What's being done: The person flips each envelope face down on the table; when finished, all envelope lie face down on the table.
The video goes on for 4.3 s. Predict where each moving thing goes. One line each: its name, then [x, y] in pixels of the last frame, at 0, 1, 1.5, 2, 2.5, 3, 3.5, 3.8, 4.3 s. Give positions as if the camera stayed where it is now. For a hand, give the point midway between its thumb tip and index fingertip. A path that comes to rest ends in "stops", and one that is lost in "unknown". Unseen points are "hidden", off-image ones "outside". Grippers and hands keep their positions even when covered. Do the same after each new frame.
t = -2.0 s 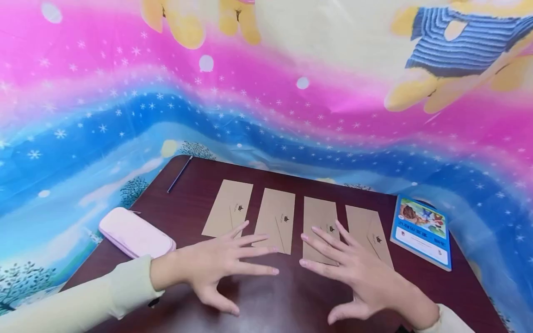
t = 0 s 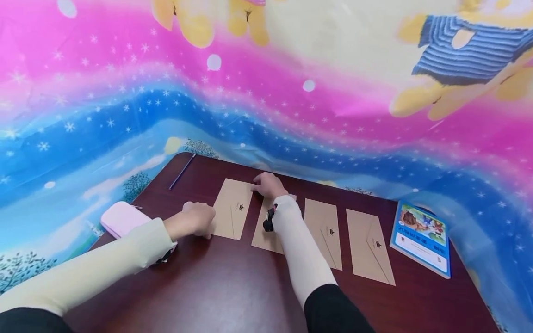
brown paper envelope: [231, 209] [233, 211] [235, 210] [234, 208] [239, 205] [240, 206] [239, 206] [239, 204] [238, 201]
left hand: [209, 230] [207, 230] [209, 234] [211, 239] [219, 243] [237, 226] [231, 220] [229, 218] [222, 215]

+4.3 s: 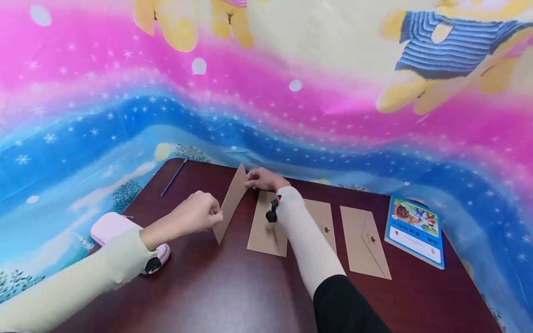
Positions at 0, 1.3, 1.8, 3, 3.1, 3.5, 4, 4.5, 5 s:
brown paper envelope: [231, 203] [223, 213] stops
left hand: [214, 219] [199, 222] [200, 226] [250, 234] [255, 243] [255, 249] stops
right hand: [248, 186] [247, 186] [245, 190] [295, 187] [295, 192] [289, 201] [292, 198] [287, 198] [287, 200]

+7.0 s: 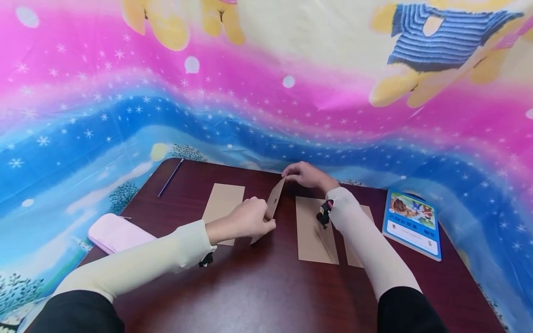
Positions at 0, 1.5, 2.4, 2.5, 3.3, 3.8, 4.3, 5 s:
brown paper envelope: [271, 207] [272, 202] [269, 219] stops
left hand: [269, 226] [258, 221] [251, 241] [250, 241] [247, 235] [268, 220] [304, 252] [310, 258]
right hand: [286, 178] [291, 178] [283, 191] [282, 191] [282, 192] [305, 190] [324, 204] [324, 204]

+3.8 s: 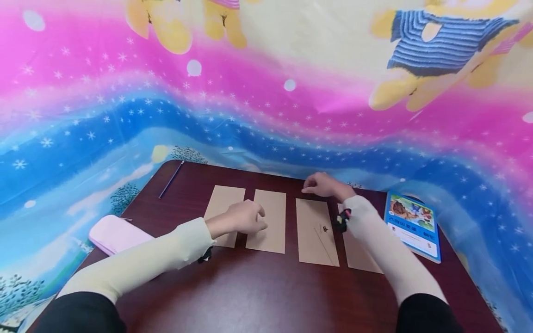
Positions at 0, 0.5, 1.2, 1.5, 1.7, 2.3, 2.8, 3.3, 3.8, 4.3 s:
brown paper envelope: [316, 231] [316, 231] [316, 231] [316, 229] [316, 228] [318, 226] [315, 222] [313, 222] stops
left hand: [269, 222] [305, 254] [310, 260] [310, 260] [310, 259] [309, 255] [318, 232] [323, 237] [317, 239] [313, 234]
right hand: [305, 192] [324, 206] [324, 206] [328, 199] [330, 199] [329, 194] [327, 189] [323, 188] [318, 199] [320, 197]

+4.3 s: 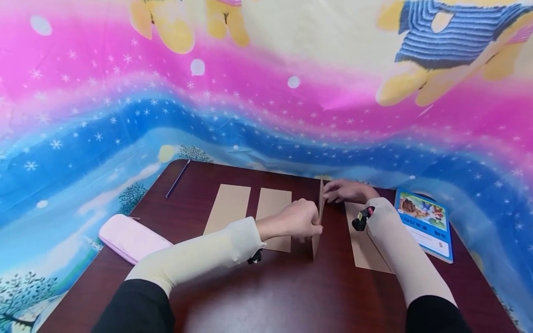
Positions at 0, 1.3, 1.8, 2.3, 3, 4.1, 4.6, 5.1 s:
left hand: [318, 234] [305, 245] [306, 247] [305, 246] [321, 235] [361, 265] stops
right hand: [326, 196] [333, 197] [332, 200] [331, 200] [348, 194] [374, 211] [377, 203] [383, 199]

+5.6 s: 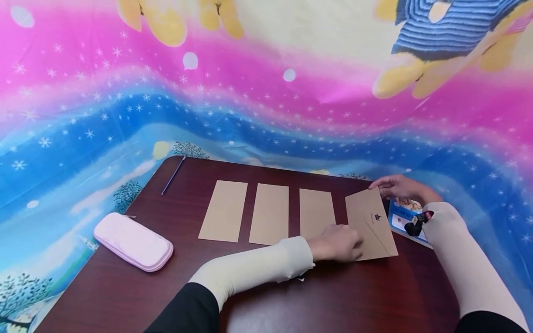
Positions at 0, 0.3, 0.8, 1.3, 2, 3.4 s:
brown paper envelope: [371, 224] [369, 219] [365, 217] [361, 216] [367, 216] [365, 228]
left hand: [361, 252] [381, 245] [379, 243] [371, 239] [360, 239] [349, 250]

